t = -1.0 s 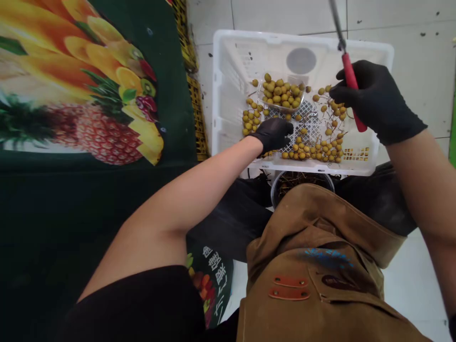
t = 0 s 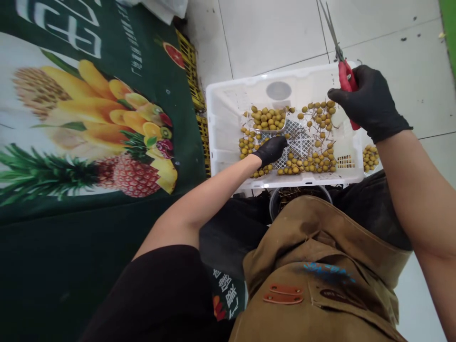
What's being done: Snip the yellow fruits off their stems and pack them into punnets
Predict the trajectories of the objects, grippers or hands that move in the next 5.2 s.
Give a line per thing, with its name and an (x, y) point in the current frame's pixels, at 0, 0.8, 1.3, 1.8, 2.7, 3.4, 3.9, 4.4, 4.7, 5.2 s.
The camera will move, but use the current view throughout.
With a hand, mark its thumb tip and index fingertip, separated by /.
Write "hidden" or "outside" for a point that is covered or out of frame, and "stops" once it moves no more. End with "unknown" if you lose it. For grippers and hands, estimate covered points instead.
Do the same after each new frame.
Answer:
red-handled scissors: (341, 59) (339, 59) (318, 54) (320, 55) (318, 63) (315, 65) (313, 66) (313, 74) (307, 97) (295, 150)
handful of yellow fruits: hidden hidden hidden (309, 146) (272, 116) hidden hidden hidden hidden hidden
small sprig of yellow fruits: hidden hidden hidden hidden hidden hidden hidden (304, 150) (261, 142) (248, 138)
left hand: (281, 146)/(285, 148) (290, 141)/(292, 139) (326, 167)/(325, 160) (316, 138)/(319, 141) (269, 121)/(272, 114) (312, 171)/(316, 162) (316, 174)/(317, 171) (314, 160)/(310, 156) (275, 142)/(269, 138) (267, 142)/(256, 140)
right hand: (329, 94)/(348, 86) (327, 92)/(350, 80) (312, 89)/(324, 78) (318, 85)/(322, 77) (311, 91)/(318, 81) (313, 89)/(314, 80) (310, 86)/(313, 77) (313, 96)/(318, 89) (308, 122)/(317, 113) (298, 166)/(309, 160)

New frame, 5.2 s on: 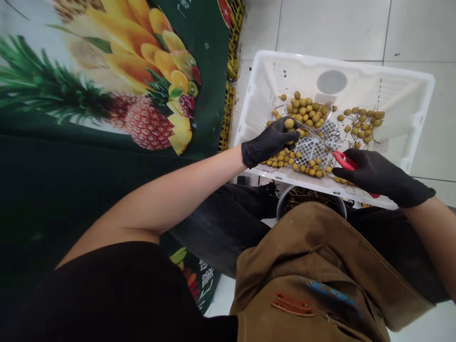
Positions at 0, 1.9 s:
red-handled scissors: (335, 154) (320, 168)
left hand: (309, 135)/(296, 129) (300, 129)/(293, 127)
right hand: (333, 172)/(347, 170) (306, 177)/(318, 185)

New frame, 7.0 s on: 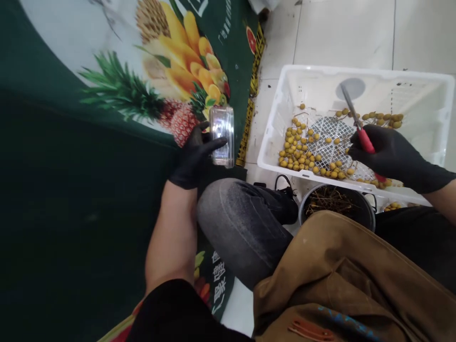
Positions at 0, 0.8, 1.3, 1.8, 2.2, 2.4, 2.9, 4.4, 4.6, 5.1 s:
red-handled scissors: (360, 127) outside (418, 63) (404, 70) (364, 113) (355, 122) (353, 136) (380, 143) (372, 144) (367, 133)
empty clear clamshell punnet: (222, 136) (368, 80) (363, 103) (353, 114) (334, 138) (331, 132) stops
left hand: (239, 129)/(228, 113) (387, 97)/(360, 57) (383, 110)/(379, 76) (343, 111)/(340, 91) (306, 154)/(301, 150) (305, 154)/(302, 152) (311, 134)/(310, 136) (338, 153)/(331, 150) (344, 154)/(344, 148) (334, 161)/(336, 154)
right hand: (346, 151)/(357, 146) (386, 89)/(420, 75) (365, 102)/(387, 89) (368, 104)/(367, 95) (364, 132)/(363, 124) (352, 138)/(355, 131) (363, 145)/(362, 136) (376, 157)/(381, 152) (372, 157)/(376, 152) (367, 140)/(376, 131)

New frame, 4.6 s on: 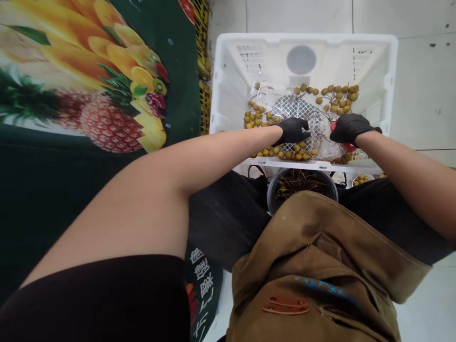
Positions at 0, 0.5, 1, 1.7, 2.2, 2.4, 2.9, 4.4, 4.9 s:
red-handled scissors: (333, 124) (329, 113) (325, 116) (307, 136) (360, 86) (366, 78) (362, 84) (324, 127) (313, 132)
yellow fruit with stem: hidden hidden hidden hidden hidden hidden (303, 116) (298, 115) (293, 120)
left hand: (306, 138)/(307, 131) (298, 146)/(302, 139) (297, 143)/(301, 139) (288, 125)/(284, 127) unknown
right hand: (333, 138)/(338, 132) (329, 120)/(337, 110) (327, 125)/(333, 115) (303, 148)/(311, 151) (350, 105)/(362, 114) (353, 101)/(369, 108) (345, 105)/(363, 104) (316, 143)/(326, 143) (314, 141)/(319, 141)

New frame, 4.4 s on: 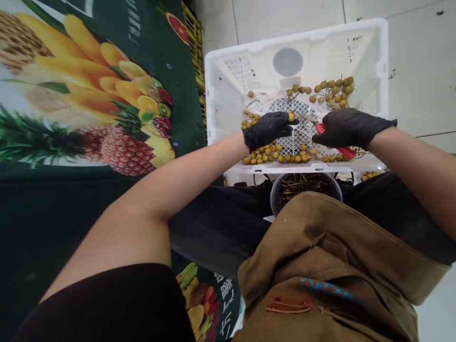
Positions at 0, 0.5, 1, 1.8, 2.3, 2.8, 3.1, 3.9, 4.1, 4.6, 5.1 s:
red-handled scissors: (318, 126) (309, 133) (322, 116) (328, 132) (335, 128) (335, 129) (334, 129) (331, 130) (331, 133) (330, 131) (330, 126)
yellow fruit with stem: (291, 117) (287, 123) (302, 130) hidden hidden hidden hidden hidden hidden hidden hidden
small cluster of yellow fruits: hidden hidden hidden hidden hidden hidden hidden hidden hidden (295, 158) (282, 131)
left hand: (292, 116)/(294, 120) (288, 123)/(289, 126) (303, 129)/(298, 134) (289, 138)/(292, 138) (318, 123)/(319, 123) (303, 135)/(308, 130) (306, 154)/(308, 150) (300, 160)/(301, 151) (298, 163)/(304, 155) (294, 163)/(298, 163) (296, 116)/(286, 129)
right hand: (312, 145)/(323, 143) (310, 143)/(316, 141) (316, 128)/(329, 130) (330, 142)/(337, 141) (346, 132)/(347, 131) unknown

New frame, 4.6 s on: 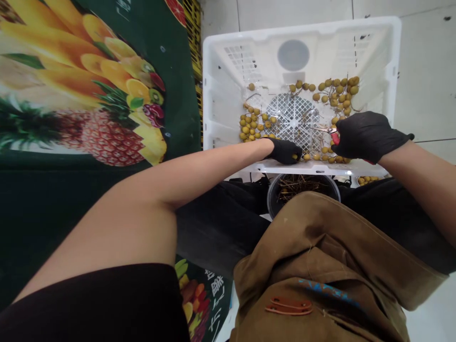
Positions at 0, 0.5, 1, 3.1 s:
red-handled scissors: (333, 132) (334, 126) (348, 109) (335, 112)
small cluster of yellow fruits: (294, 157) (283, 128) hidden hidden
left hand: (293, 162)/(297, 162) (298, 114)/(287, 126) (292, 161)/(291, 151) (277, 151)/(266, 125)
right hand: (329, 144)/(336, 141) (331, 142)/(342, 139) (343, 124)/(359, 124) (321, 128)/(336, 122)

